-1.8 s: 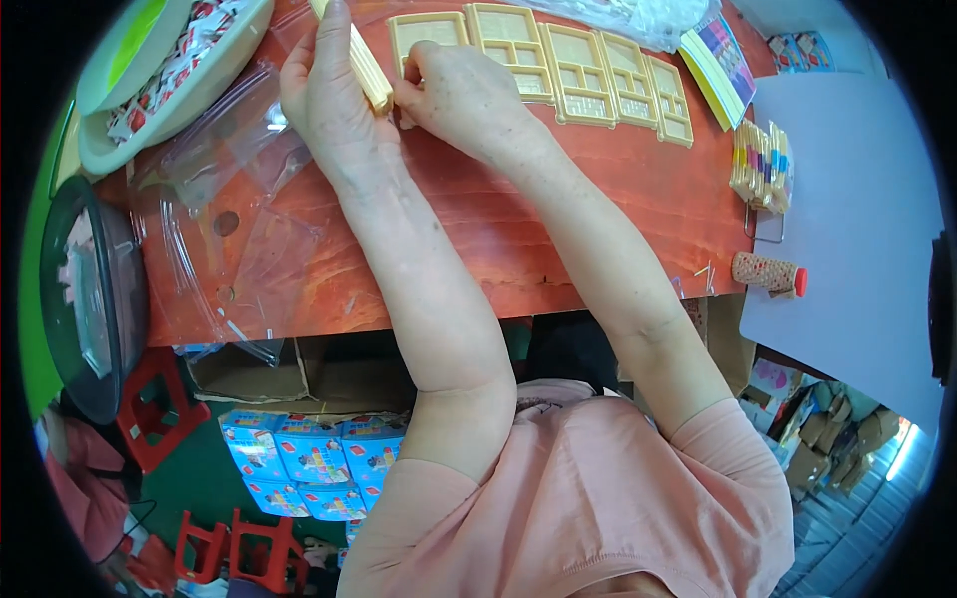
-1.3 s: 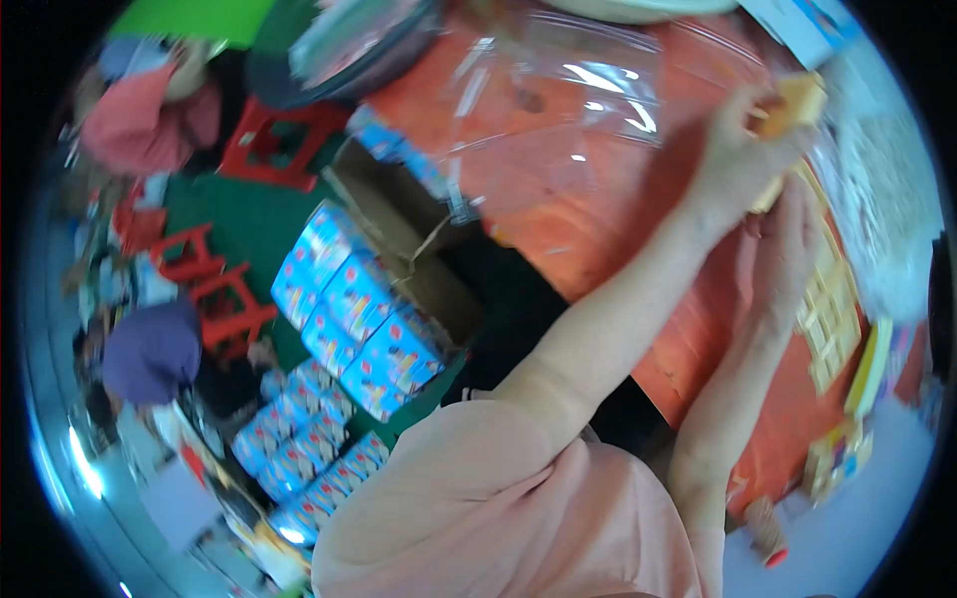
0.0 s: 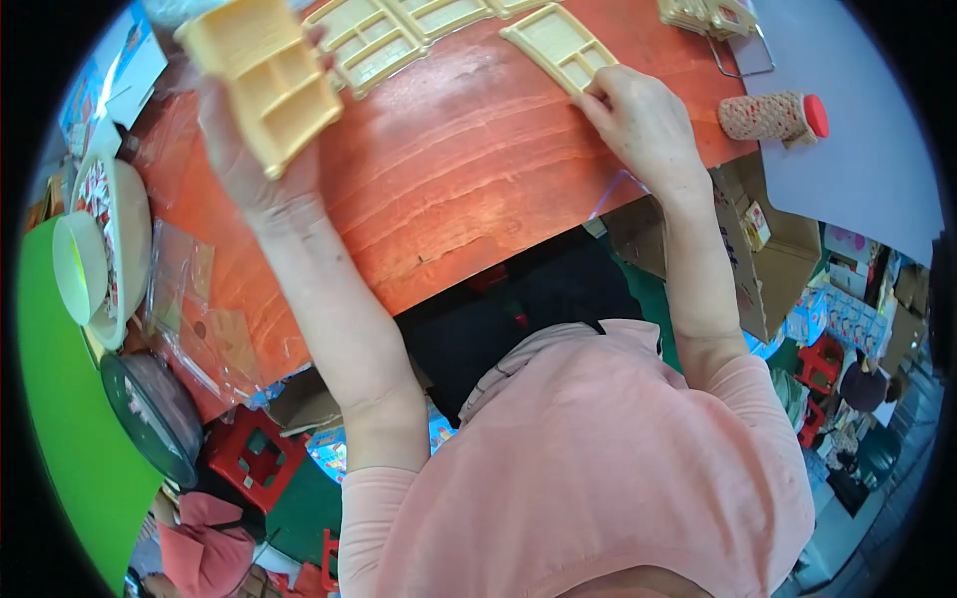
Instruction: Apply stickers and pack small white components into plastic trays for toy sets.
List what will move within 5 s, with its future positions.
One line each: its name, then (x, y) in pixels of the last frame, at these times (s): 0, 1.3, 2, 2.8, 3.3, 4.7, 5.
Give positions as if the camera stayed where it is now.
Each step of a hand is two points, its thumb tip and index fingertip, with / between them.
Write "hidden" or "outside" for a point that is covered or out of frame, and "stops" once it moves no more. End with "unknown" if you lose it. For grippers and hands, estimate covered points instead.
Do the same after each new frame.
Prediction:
beige compartment tray: (562, 49) (605, 71) stops
beige compartment tray: (266, 75) (363, 35) (402, 33) (383, 231) (387, 215) (378, 220) (383, 223)
left hand: (209, 81)/(256, 18) (339, 56)/(333, 23) (377, 49)/outside (388, 241)/(395, 233) (424, 250)/(432, 231) (389, 246)/(403, 231) (397, 258)/(409, 245)
right hand: (585, 96)/(609, 95) (374, 112)/(385, 107) (434, 113)/(443, 107) (446, 245)/(441, 225) (451, 239)/(459, 224) (458, 226)/(466, 210) (441, 263)/(444, 246)

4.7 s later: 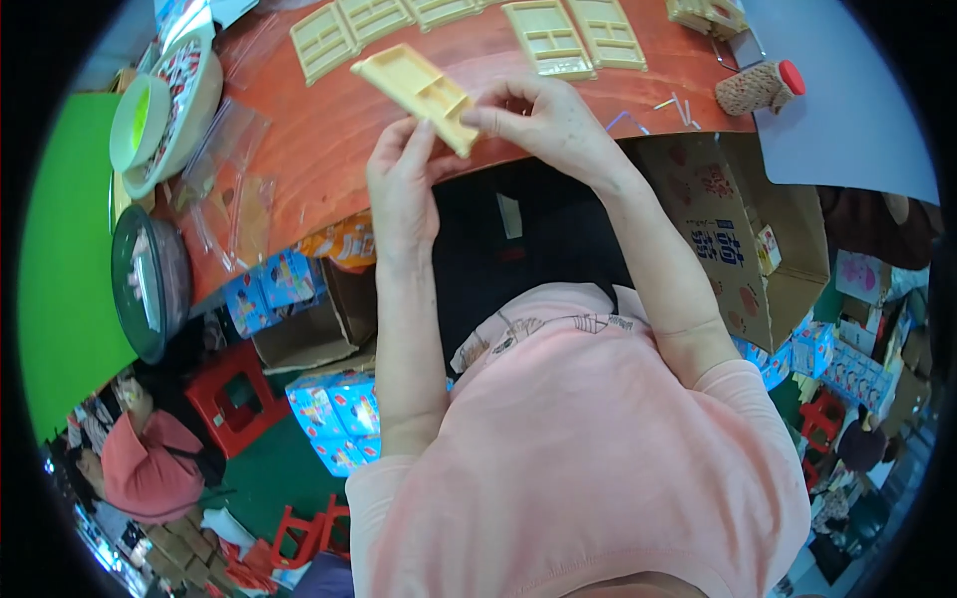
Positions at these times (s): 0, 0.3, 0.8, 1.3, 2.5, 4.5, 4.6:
beige compartment tray: (607, 31) (607, 31) (607, 31) (607, 31) (594, 23) stops
beige compartment tray: hidden hidden hidden (456, 70) (476, 53) stops
beige compartment tray: (419, 97) (421, 99) (414, 100) (356, 115) (431, 86) (402, 82) (402, 82)
left hand: (422, 120)/(435, 117) (426, 126)/(438, 124) (426, 139)/(437, 136) (345, 145)/(354, 139) (474, 116)/(412, 98) (149, 198)/(129, 197) (151, 199)/(128, 198)
right hand: (479, 104)/(487, 106) (461, 135)/(465, 134) (448, 147)/(452, 148) (461, 104)/(477, 109) (578, 49)/(596, 29) (619, 66)/(622, 51) (619, 67)/(623, 51)

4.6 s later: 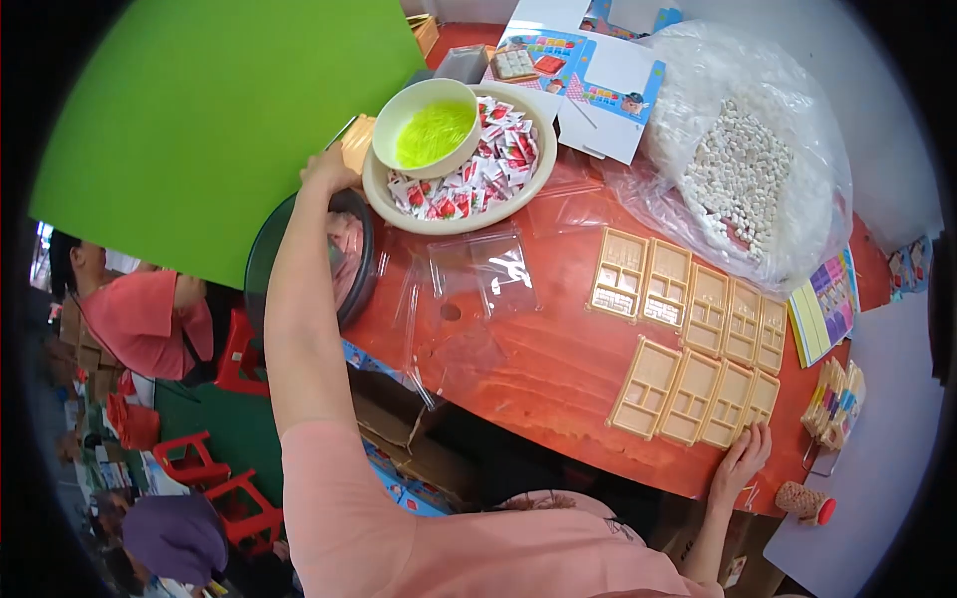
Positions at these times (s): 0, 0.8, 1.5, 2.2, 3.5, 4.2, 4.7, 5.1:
stack of beige trays: (357, 142) (307, 114) (543, 385) (545, 462) (526, 439) (511, 435) (494, 403) (447, 426)
beige compartment tray: hidden hidden hidden hidden hidden (537, 447) (569, 431) (579, 356)
left hand: (361, 183)/(341, 149) (287, 138)/(262, 128) (481, 360)/(492, 349) (504, 473)/(568, 430) (452, 480)/(488, 412) (518, 477)/(508, 411) (503, 443)/(495, 390) (435, 464)/(448, 413)
right hand: (745, 436)/(756, 423) (749, 432)/(762, 416) (587, 457)/(611, 412) (585, 444)/(562, 441) (536, 503)/(570, 444) (557, 493)/(566, 484) (561, 459)/(575, 460) (543, 376)/(554, 375)

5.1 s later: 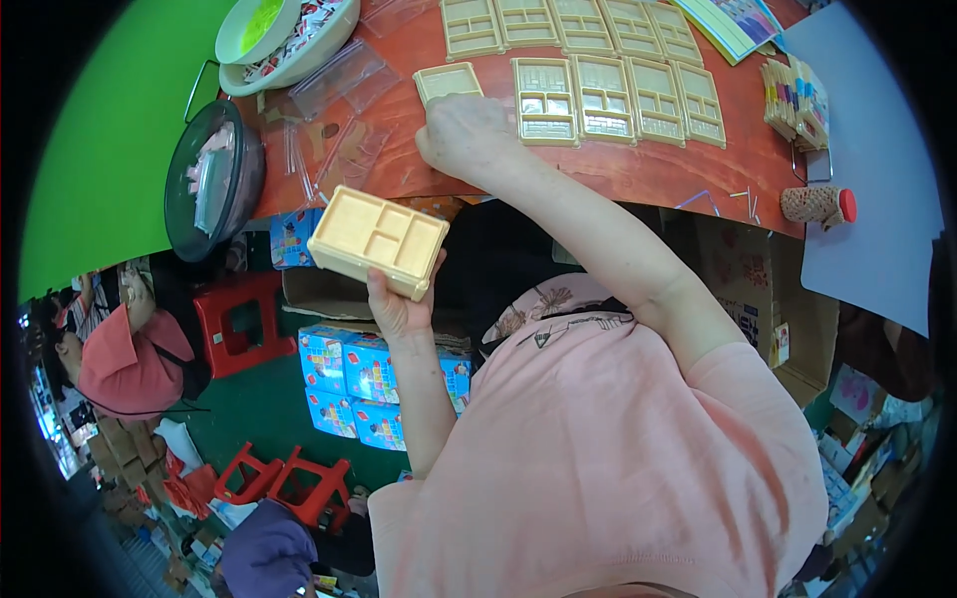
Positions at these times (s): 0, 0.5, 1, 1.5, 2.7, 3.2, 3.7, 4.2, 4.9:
stack of beige trays: (378, 241) (365, 267) (212, 214) (162, 119) (209, 100) stops
beige compartment tray: (449, 90) (473, 96) (479, 106) stops
left hand: (370, 272)/(376, 230) (352, 305)/(370, 248) (188, 266)/(220, 181) (136, 136)/(153, 125) (187, 81)/(175, 85) outside outside outside outside
right hand: (428, 129)/(445, 130) (444, 135)/(457, 137) (478, 232)/(500, 232) (586, 252)/(602, 254) (670, 270)/(671, 278) (691, 330)/(693, 341) (719, 334)/(718, 347) (713, 280)/(711, 297) (695, 254)/(694, 267)

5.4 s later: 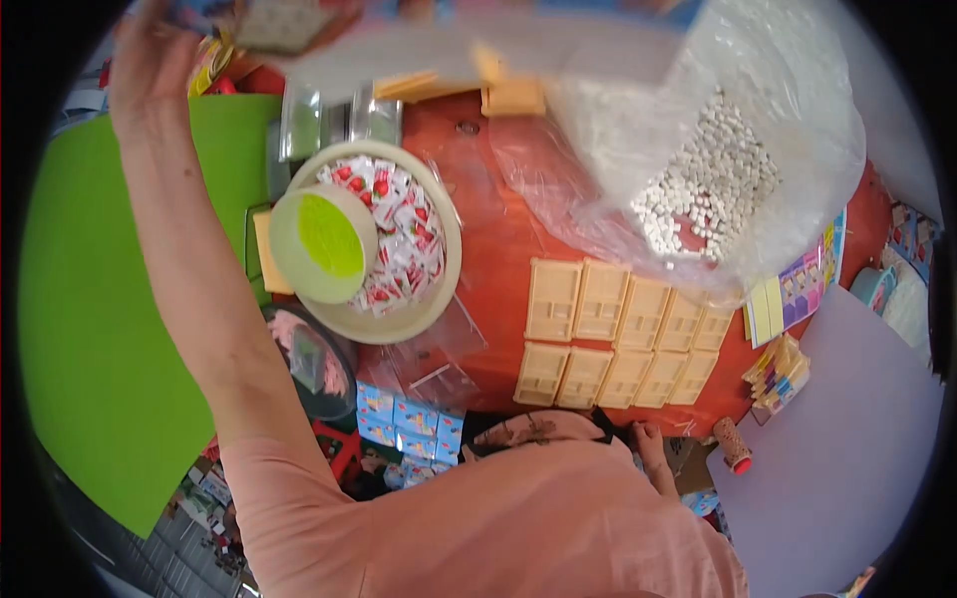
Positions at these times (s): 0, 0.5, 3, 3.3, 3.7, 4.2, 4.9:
flat blue printed toy carton: (449, 33) (844, 115) (477, 211) stops
right hand: (636, 421)/(631, 432) (638, 415)/(632, 424) (636, 424)/(637, 425) (608, 377)/(611, 376) (618, 275)/(613, 259) (663, 347)/(664, 334) (631, 359)/(635, 348)

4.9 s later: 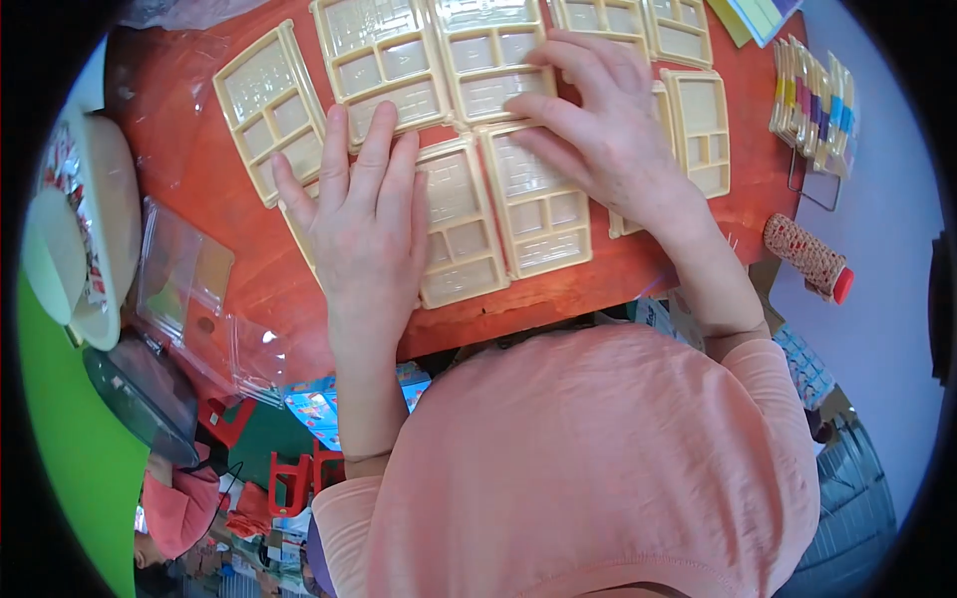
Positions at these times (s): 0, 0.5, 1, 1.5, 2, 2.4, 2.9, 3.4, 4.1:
bunch of small yellow-green plastic picks: hidden hidden hidden hidden hidden hidden (67, 222) (41, 264) (454, 189)
left hand: (412, 180)/(407, 133) (439, 222)/(389, 197) (277, 238)/(268, 225) (178, 414)/(176, 414) (73, 324)/(69, 328) (54, 254)/(44, 303) (64, 214)/(59, 221) unknown
right hand: (536, 137)/(522, 100) (651, 107)/(667, 70) outside (259, 249)/(246, 235) (338, 255)/(324, 242) (389, 267)/(378, 252) (476, 239)/(464, 226) (440, 241)/(424, 229) (463, 103)/(443, 74)

